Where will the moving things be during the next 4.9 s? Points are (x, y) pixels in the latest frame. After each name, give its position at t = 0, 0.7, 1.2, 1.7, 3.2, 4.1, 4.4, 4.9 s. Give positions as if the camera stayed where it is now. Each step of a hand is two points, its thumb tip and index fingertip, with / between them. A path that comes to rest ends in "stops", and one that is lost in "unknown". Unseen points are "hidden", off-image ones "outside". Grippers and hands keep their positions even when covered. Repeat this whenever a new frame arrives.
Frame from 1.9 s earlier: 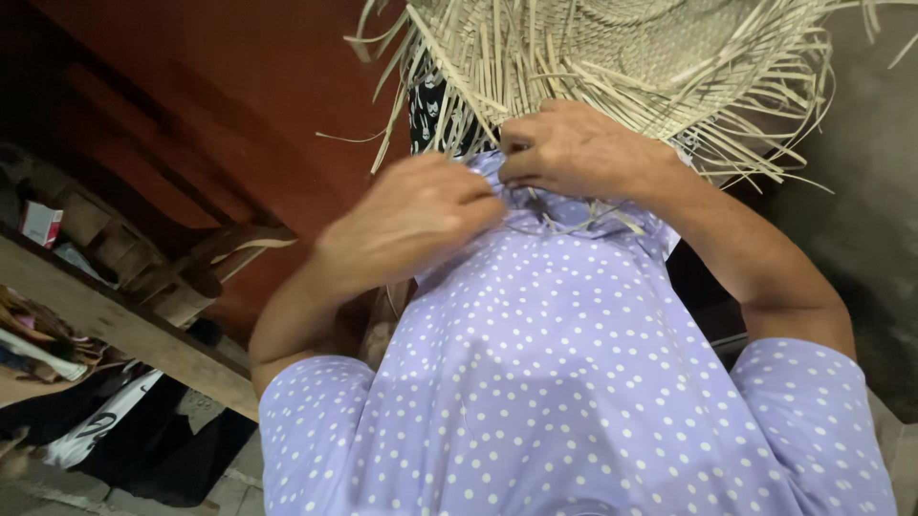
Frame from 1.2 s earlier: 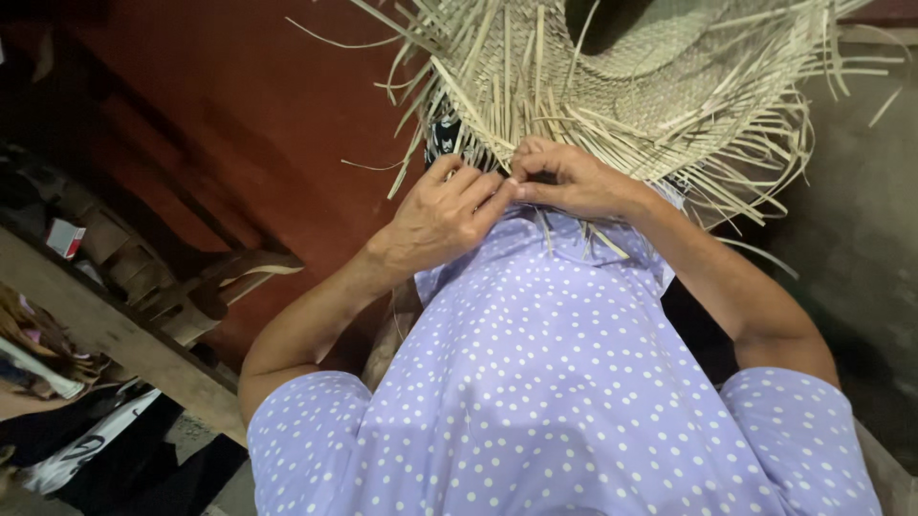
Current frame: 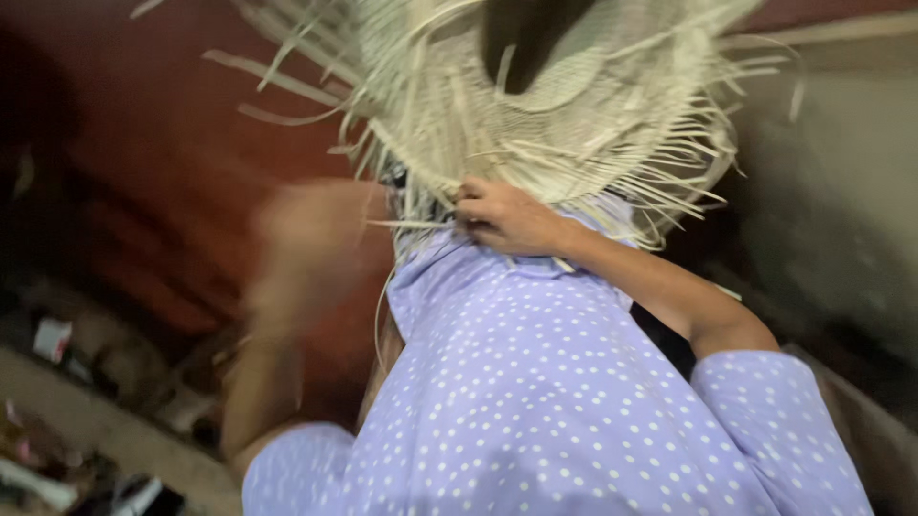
woven straw hat: (538, 79) (518, 99) (519, 105) (515, 101) (511, 121) (511, 121) (513, 122) (527, 115)
long straw strip: (402, 224) (314, 232) (379, 230) (319, 185) (359, 244) (409, 208) (443, 168) (519, 79)
left hand: (302, 201)/(309, 186) (411, 223)/(404, 227) (430, 211)/(419, 220) (340, 160)/(350, 160) (464, 248)/(465, 242) (208, 159)/(234, 174) (373, 133)/(379, 130) (425, 133)/(417, 125)
right hand: (464, 232)/(460, 223) (453, 223)/(461, 219) (449, 219)/(463, 220) (459, 220)/(445, 191) (489, 251)/(488, 261) (569, 300)/(579, 308) (724, 157)/(709, 165) (496, 120)/(500, 120)

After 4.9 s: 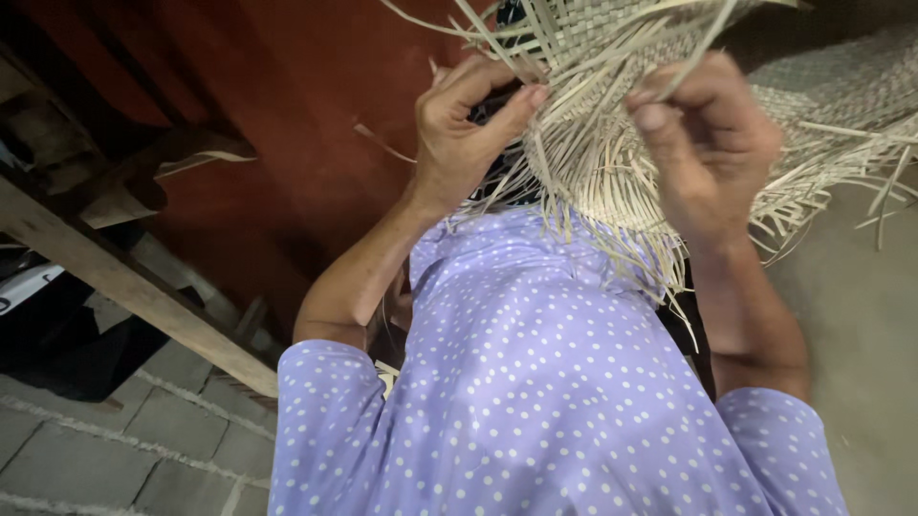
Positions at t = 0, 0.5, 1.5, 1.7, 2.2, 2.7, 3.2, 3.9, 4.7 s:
woven straw hat: (703, 115) (722, 102) (725, 117) (727, 113) (727, 103) (733, 99) (740, 99) stops
long straw strip: (693, 60) (689, 45) (653, 17) (623, 13) (556, 4) (539, 1) hidden hidden hidden
left hand: (542, 94)/(535, 82) (546, 95)/(550, 76) (544, 103)/(537, 72) (532, 96)/(538, 75) (513, 86)/(519, 65) (551, 78)/(540, 28) (520, 62)/(517, 40) (525, 51)/(521, 41) (540, 49)/(536, 43)
right hand: (643, 104)/(645, 104) (627, 104)/(637, 120) (633, 36)/(643, 50) (593, 5)/(596, 24) (562, 46)/(566, 46) (554, 34)/(583, 44) (569, 53)/(581, 40) (601, 50)/(582, 73) (602, 55)/(579, 77)

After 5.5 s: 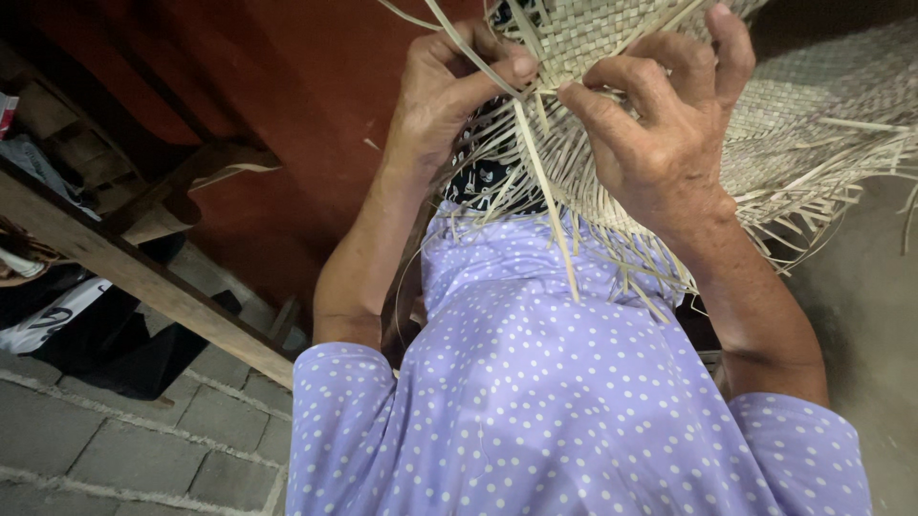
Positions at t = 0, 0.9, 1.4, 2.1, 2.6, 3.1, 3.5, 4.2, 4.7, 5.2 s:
woven straw hat: (717, 122) (715, 120) (714, 121) (710, 124) (710, 126) (708, 124) (699, 115) (697, 107) (704, 106) (707, 101)
left hand: (533, 63)/(512, 70) (527, 59)/(508, 59) (532, 65)/(515, 61) (539, 76)/(503, 78) (527, 62)/(520, 60) (527, 69)/(524, 63) (523, 103)/(534, 95) (521, 86)/(529, 103) (530, 85)/(533, 77) (533, 65)/(491, 120)
right hand: (583, 71)/(566, 91) (566, 76)/(566, 94) (592, 76)/(566, 99) (558, 80)/(561, 90) (574, 53)/(573, 87) (546, 64)/(556, 89) (546, 50)/(540, 82) (546, 70)/(553, 85) (569, 59)/(568, 53) (556, 75)/(575, 106)

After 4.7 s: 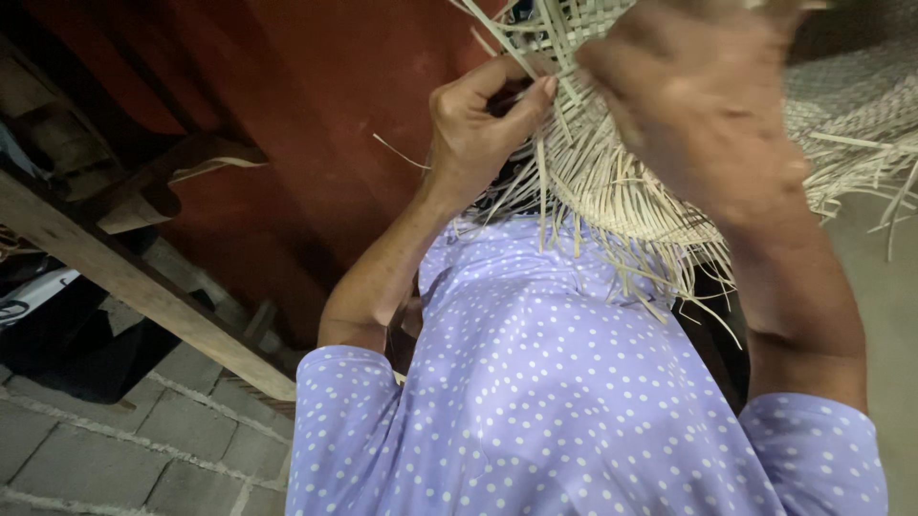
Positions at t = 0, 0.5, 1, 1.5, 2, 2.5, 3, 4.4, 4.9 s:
woven straw hat: (717, 115) (718, 111) (731, 109) (728, 104) (728, 102) (727, 100) (733, 107) (741, 88) (775, 82)
left hand: (550, 86)/(553, 79) (554, 67)/(508, 119) (554, 81)/(543, 63) (563, 79)/(530, 47) (540, 90)/(536, 102) (528, 83)/(534, 97) (541, 95)/(539, 120) (531, 95)/(528, 99) (548, 83)/(546, 62)
right hand: (588, 64)/(587, 58) (571, 80)/(588, 111) (563, 74)/(556, 36) (544, 266)/(524, 252) (508, 150)/(580, 143) (543, 99)/(577, 116) (569, 44)/(617, 43) (543, 79)/(550, 63) (576, 72)/(561, 59)

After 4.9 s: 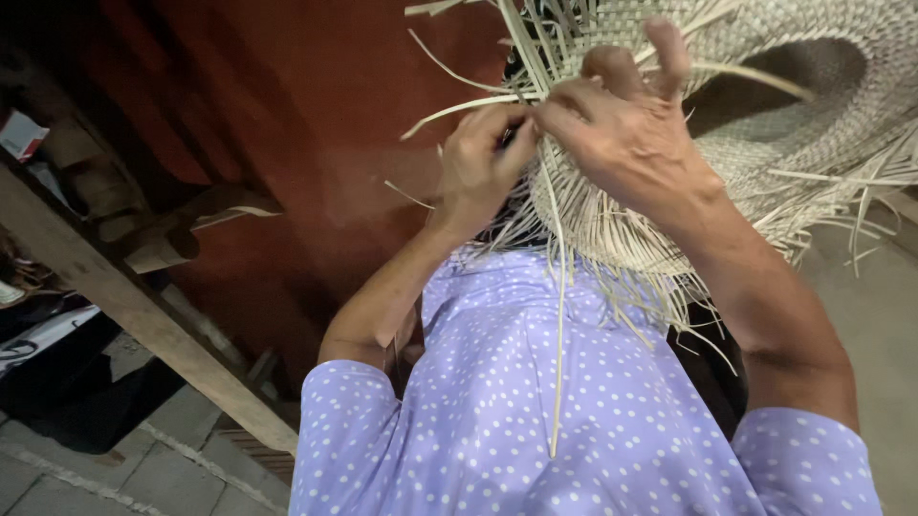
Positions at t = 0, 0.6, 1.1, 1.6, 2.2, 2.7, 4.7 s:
woven straw hat: (717, 129) (722, 132) (718, 132) (714, 133) (706, 132) (708, 134) (678, 145)
left hand: (537, 129)/(536, 114) (540, 121)/(543, 109) (540, 113)/(540, 113) (545, 114)/(515, 153) (543, 114)/(541, 103) (552, 121)/(534, 94) (526, 116)/(528, 128)
right hand: (561, 122)/(546, 111) (540, 112)/(543, 87) (551, 95)/(560, 88) (563, 138)/(568, 156) (554, 117)/(546, 95) (554, 103)/(558, 107) unknown

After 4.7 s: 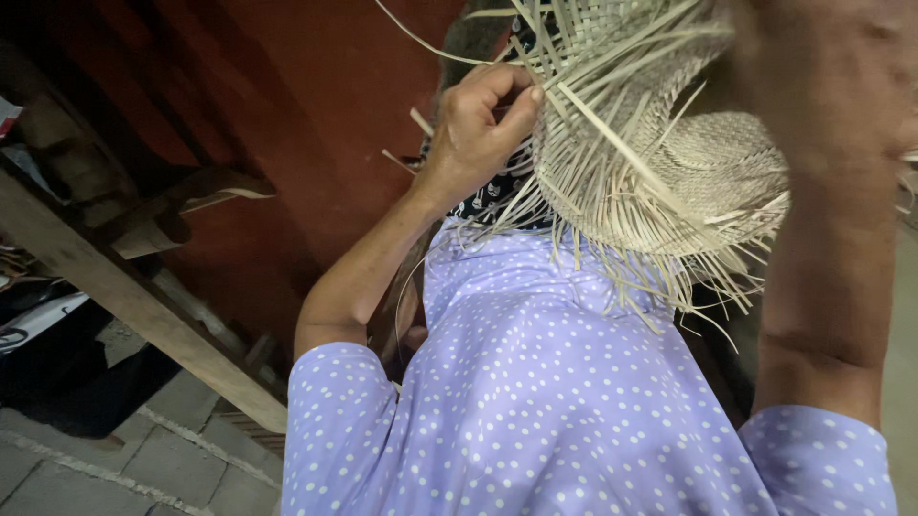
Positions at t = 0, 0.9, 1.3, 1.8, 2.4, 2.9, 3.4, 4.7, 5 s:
woven straw hat: (703, 122) (725, 104) (729, 104) (737, 104) (735, 103) (731, 100) (735, 106) (734, 106) (727, 107)
left hand: (536, 91)/(537, 104) (546, 95)/(548, 82) (545, 93)/(557, 84) (554, 95)/(541, 99) (558, 69)/(547, 104) (551, 77)/(544, 58) (570, 58)/(550, 71) (547, 81)/(549, 92) (546, 87)/(556, 86)

